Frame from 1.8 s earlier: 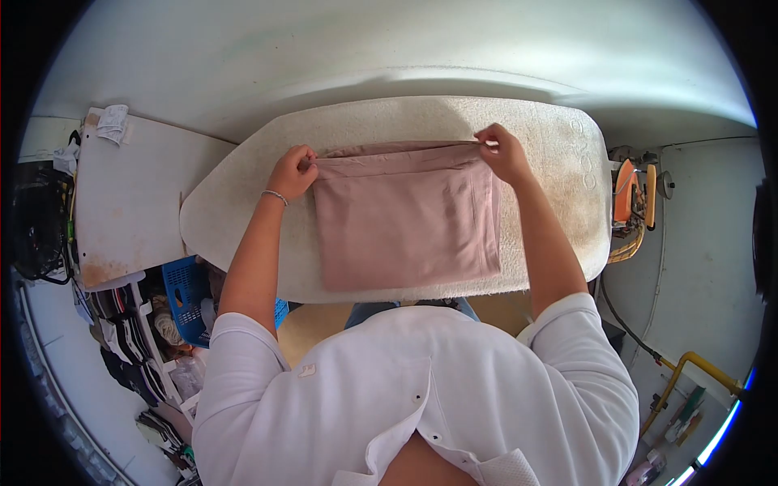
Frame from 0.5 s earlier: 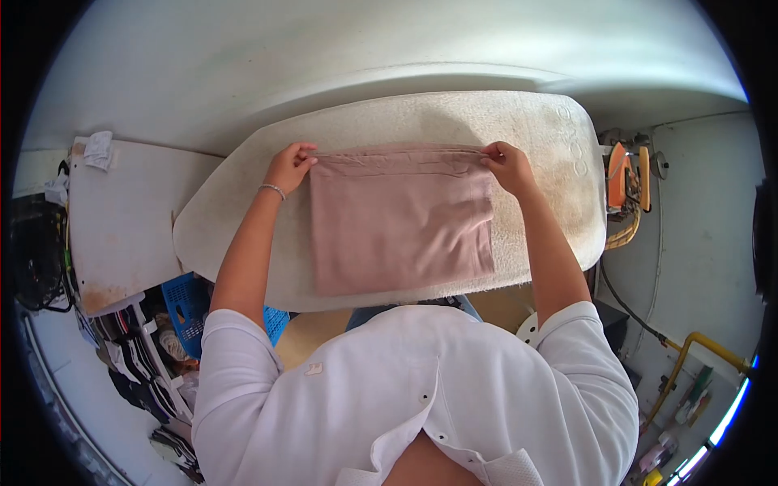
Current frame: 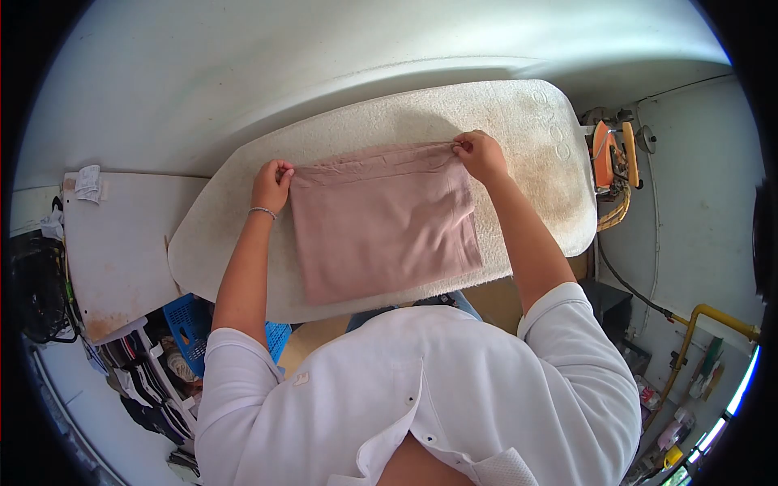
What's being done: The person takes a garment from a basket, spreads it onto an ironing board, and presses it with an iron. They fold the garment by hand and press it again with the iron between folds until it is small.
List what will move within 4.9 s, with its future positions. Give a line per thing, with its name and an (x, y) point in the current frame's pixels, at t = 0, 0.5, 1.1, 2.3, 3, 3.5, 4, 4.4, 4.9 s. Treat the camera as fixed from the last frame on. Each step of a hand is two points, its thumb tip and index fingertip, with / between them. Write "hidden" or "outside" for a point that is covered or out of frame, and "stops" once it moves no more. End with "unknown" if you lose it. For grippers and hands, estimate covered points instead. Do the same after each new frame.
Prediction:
folded pink cloth: (384, 224) (384, 223) (386, 222) (399, 290) (397, 204) (398, 202) stops
left hand: (290, 167)/(287, 162) (289, 167)/(288, 165) (283, 171)/(280, 166) (206, 317)/(189, 295) (299, 158)/(292, 152) (357, 169)/(337, 135) (350, 251)/(319, 219) (327, 281)/(304, 264) (327, 288)/(321, 288)
right hand: (457, 146)/(459, 141) (459, 145)/(460, 140) (460, 147)/(461, 139) (593, 283)/(608, 279) (468, 124)/(468, 118) (411, 160)/(418, 124) (444, 230)/(448, 191) (584, 147)/(607, 132) (628, 166)/(628, 163)

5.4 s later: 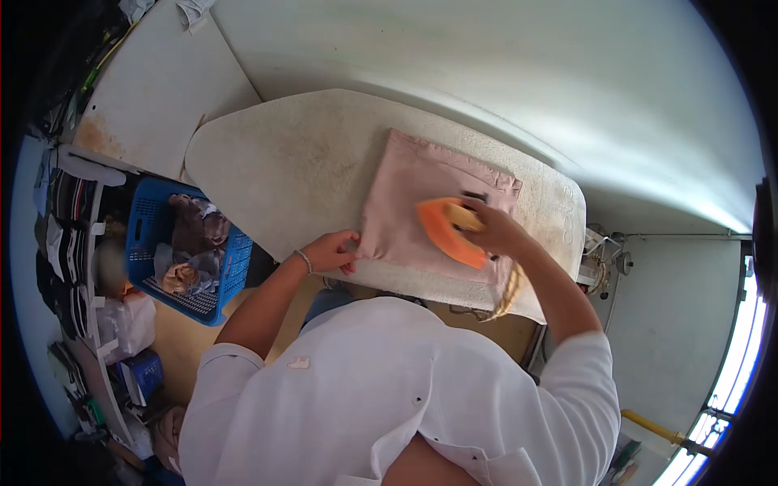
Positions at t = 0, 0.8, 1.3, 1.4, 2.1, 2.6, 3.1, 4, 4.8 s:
orange iron with wooden handle: (455, 230) (367, 243) (516, 264) (520, 265) (486, 188) (427, 136) (395, 192) (401, 184) (518, 282)
left hand: (357, 252)/(357, 243) (292, 201)/(297, 193) (373, 131)/(369, 127) (385, 130)/(376, 125) (391, 127)/(380, 131) (342, 151)/(339, 145) (302, 167)/(297, 155) stops
right hand: (469, 232)/(468, 201) (364, 255)/(365, 232) (526, 256)/(531, 259) (527, 262)/(535, 256) (505, 186)/(494, 171) (439, 125)/(430, 117) (410, 181)/(405, 168) (406, 180)/(399, 169) (529, 280)/(539, 268)

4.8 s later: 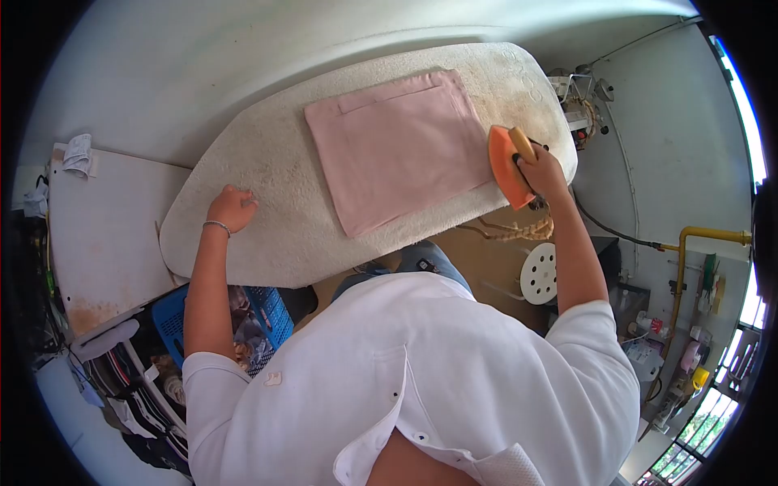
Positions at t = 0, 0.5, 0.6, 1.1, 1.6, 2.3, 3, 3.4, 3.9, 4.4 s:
folded pink cloth: (396, 148) (396, 148) (396, 148) (399, 151) (392, 157) (397, 151) (386, 68) (396, 150) stops
orange iron with wooden handle: (514, 164) (464, 94) (465, 83) (556, 156) (574, 99) stops
left hand: (254, 201)/(249, 195) (250, 189)/(242, 199) (254, 184)/(248, 191) (304, 113)/(293, 112) (301, 111)/(294, 118) (304, 106)/(300, 101) (301, 164)/(311, 153) (343, 241)/(351, 233) (357, 214)/(339, 190) (314, 254)/(291, 245)
right hand: (523, 157)/(525, 140) (474, 76)/(472, 70) (474, 67)/(473, 64) (568, 143)/(570, 138) (584, 88)/(590, 87) (451, 79)/(447, 72) (519, 91)/(510, 86) (501, 178)/(495, 175) (517, 127)/(526, 105) (587, 95)/(593, 97)

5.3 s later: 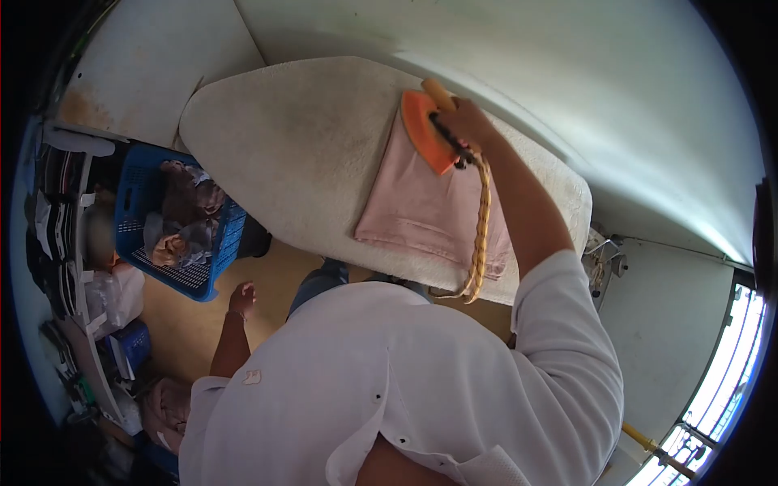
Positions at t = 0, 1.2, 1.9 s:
orange iron with wooden handle: (432, 129) (441, 191) (524, 261)
left hand: (251, 284)/(252, 280) (243, 271)/(250, 270) (250, 262)/(253, 260)
right hand: (437, 117)/(440, 107) (457, 197)/(447, 172) (537, 259)/(543, 251)

